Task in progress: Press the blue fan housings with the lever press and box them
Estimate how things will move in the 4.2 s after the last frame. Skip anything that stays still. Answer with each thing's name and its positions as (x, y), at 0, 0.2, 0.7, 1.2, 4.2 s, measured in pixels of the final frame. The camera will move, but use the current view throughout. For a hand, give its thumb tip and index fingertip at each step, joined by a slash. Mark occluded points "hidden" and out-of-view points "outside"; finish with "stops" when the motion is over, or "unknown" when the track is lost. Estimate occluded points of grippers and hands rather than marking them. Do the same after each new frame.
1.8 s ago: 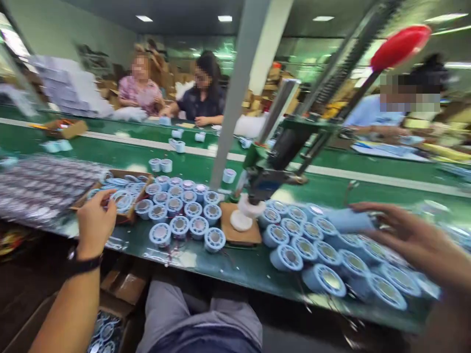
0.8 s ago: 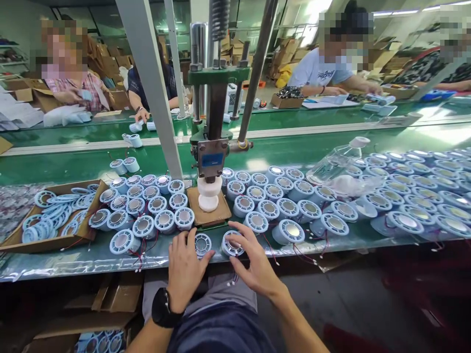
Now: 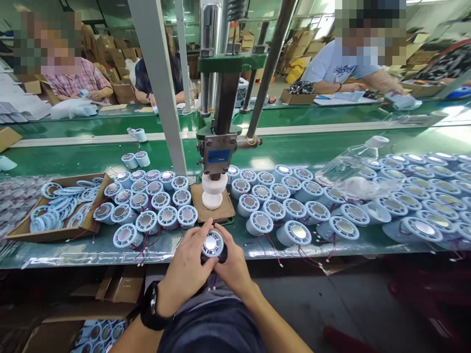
blue fan housing: (213, 247) (211, 247) (209, 246) (195, 196) (187, 217)
blue slotted plastic ring: (213, 243) (211, 243) (209, 243) (195, 193) (187, 215)
press lever with red knob: (268, 63) (268, 63) (268, 63) (270, 37) (268, 56)
left hand: (208, 256)/(213, 222) (207, 254)/(209, 222) (210, 252)/(206, 225) (204, 203)/(198, 186) (70, 177)/(70, 180)

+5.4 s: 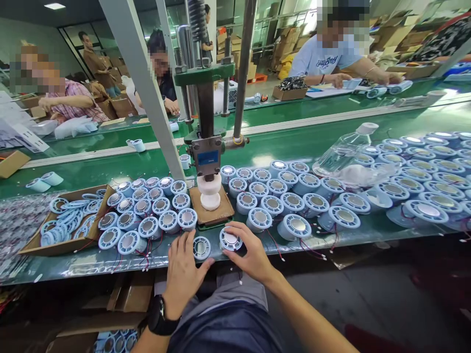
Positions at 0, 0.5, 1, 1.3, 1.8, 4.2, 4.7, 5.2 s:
blue fan housing: (231, 240) (206, 250) (206, 248) (206, 248) (203, 245) (174, 248) (167, 244) (167, 244)
blue fan housing: (185, 160) (185, 160) (185, 160) (185, 160) hidden hidden hidden (237, 249)
blue slotted plastic ring: (201, 247) (205, 247) (206, 246) (206, 245) (203, 243) (173, 246) (166, 242) (166, 242)
left hand: (206, 253)/(195, 231) (206, 256)/(192, 227) (206, 254)/(198, 229) (207, 253)/(198, 229) (206, 248)/(199, 226) (171, 259)/(179, 240) (85, 227)/(90, 225) (66, 211)/(66, 217)
right hand: (226, 247)/(224, 231) (207, 256)/(204, 231) (202, 257)/(209, 222) (205, 257)/(205, 225) outside unknown

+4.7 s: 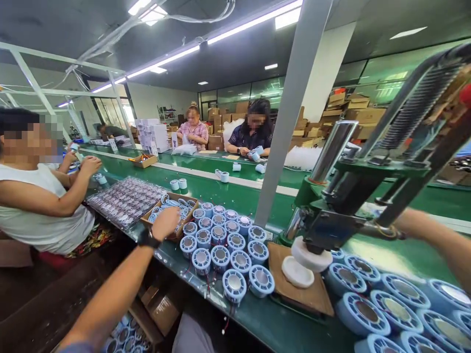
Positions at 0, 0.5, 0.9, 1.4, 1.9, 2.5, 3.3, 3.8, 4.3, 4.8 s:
blue fan housing: hidden outside outside outside outside (306, 332) (303, 333) (306, 334) (307, 334) (301, 335)
blue slotted plastic ring: hidden (174, 206) (291, 335) (295, 335) (295, 331) (299, 328) stops
left hand: (183, 222)/(184, 222) (181, 206)/(178, 209) (282, 327)/(294, 322) (285, 344)/(295, 309) (294, 341)/(286, 303) (290, 334)/(308, 297) (297, 346)/(293, 303) (305, 349)/(300, 311) (306, 350)/(300, 312) (303, 352)/(295, 309)

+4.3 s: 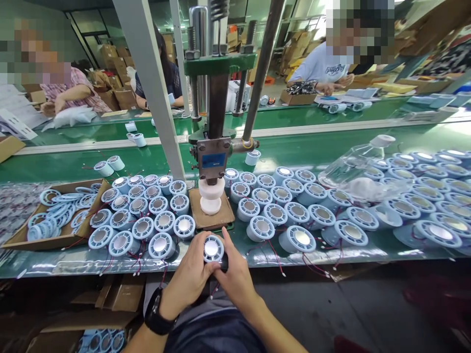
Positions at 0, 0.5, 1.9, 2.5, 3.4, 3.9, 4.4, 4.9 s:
blue fan housing: (213, 250) (212, 251) (209, 203) (207, 203) (185, 245) (181, 249) stops
blue fan housing: (253, 157) (253, 157) (253, 157) (253, 157) hidden hidden (226, 251) (228, 247)
blue slotted plastic ring: (213, 248) (212, 248) hidden hidden (185, 244) (180, 247) stops
press lever with red knob: (263, 61) (263, 61) (254, 63) (277, 169) (259, 54) stops
left hand: (216, 259)/(211, 235) (215, 262)/(209, 235) (217, 206)/(214, 186) (214, 212)/(209, 181) (184, 252)/(193, 230) (86, 210)/(95, 206) (49, 203)/(55, 204) (212, 249)/(221, 232)
right hand: (219, 259)/(224, 227) (235, 235)/(224, 204) outside (332, 244)/(303, 230) unknown

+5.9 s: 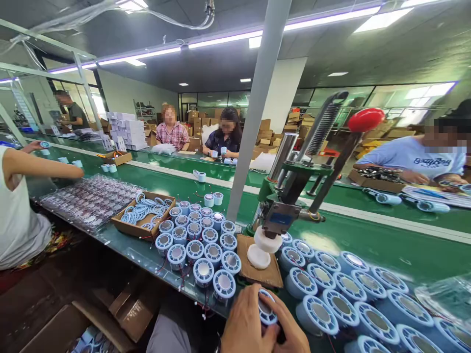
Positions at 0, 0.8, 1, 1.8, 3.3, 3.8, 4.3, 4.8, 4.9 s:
blue fan housing: (204, 273) (204, 273) (204, 273) (204, 273) hidden hidden hidden (216, 284) (217, 285)
blue fan housing: (224, 285) (224, 285) (224, 285) (224, 285) (224, 285) (224, 285) (222, 279) (238, 295) (238, 296)
blue fan housing: (266, 308) (260, 310) (260, 310) (261, 311) (263, 251) (263, 250) (262, 249) (265, 311) (262, 310)
blue slotted plastic ring: (204, 270) (204, 270) (204, 270) (204, 270) hidden hidden hidden (217, 282) (217, 282)
blue slotted plastic ring: (224, 282) (224, 282) (224, 282) (224, 282) (224, 282) (224, 282) (222, 278) (238, 294) (238, 295)
press lever with red knob: (337, 165) (337, 165) (337, 165) (337, 165) hidden (360, 164) (346, 158) stops
left hand: (268, 329)/(261, 285) (263, 322)/(259, 288) (263, 320)/(259, 288) (264, 319)/(261, 288) (261, 252)/(254, 221) (223, 290)/(227, 264) (224, 286)/(227, 266) (235, 306)/(239, 283) (234, 303)/(238, 281)
right hand: (269, 317)/(257, 294) (262, 316)/(272, 293) (264, 316)/(275, 293) (268, 318)/(281, 290) unknown

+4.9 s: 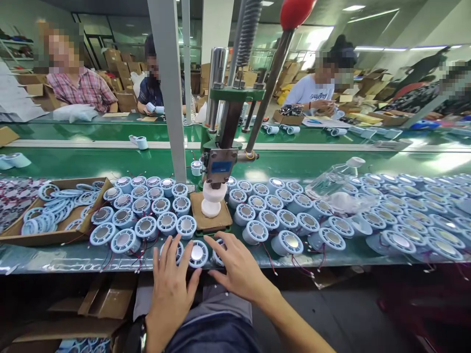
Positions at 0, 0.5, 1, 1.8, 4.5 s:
blue fan housing: (186, 227) (186, 227) (186, 227) (191, 241) hidden
blue fan housing: (175, 254) (182, 264) (194, 269) (222, 261) hidden
blue fan housing: (197, 254) (197, 243) (200, 241) (227, 237) hidden
blue slotted plastic ring: (186, 226) (186, 226) (186, 226) (191, 239) hidden
blue slotted plastic ring: (175, 252) (182, 263) (194, 268) (222, 260) hidden
blue slotted plastic ring: (197, 253) (197, 241) (200, 240) (227, 236) hidden
left hand: (193, 263)/(193, 243) (188, 265)/(190, 249) (178, 248)/(186, 228) (193, 247)/(191, 228) unknown
right hand: (214, 266)/(203, 237) (196, 279)/(186, 242) (192, 292)/(190, 252) (219, 279)/(217, 247) unknown

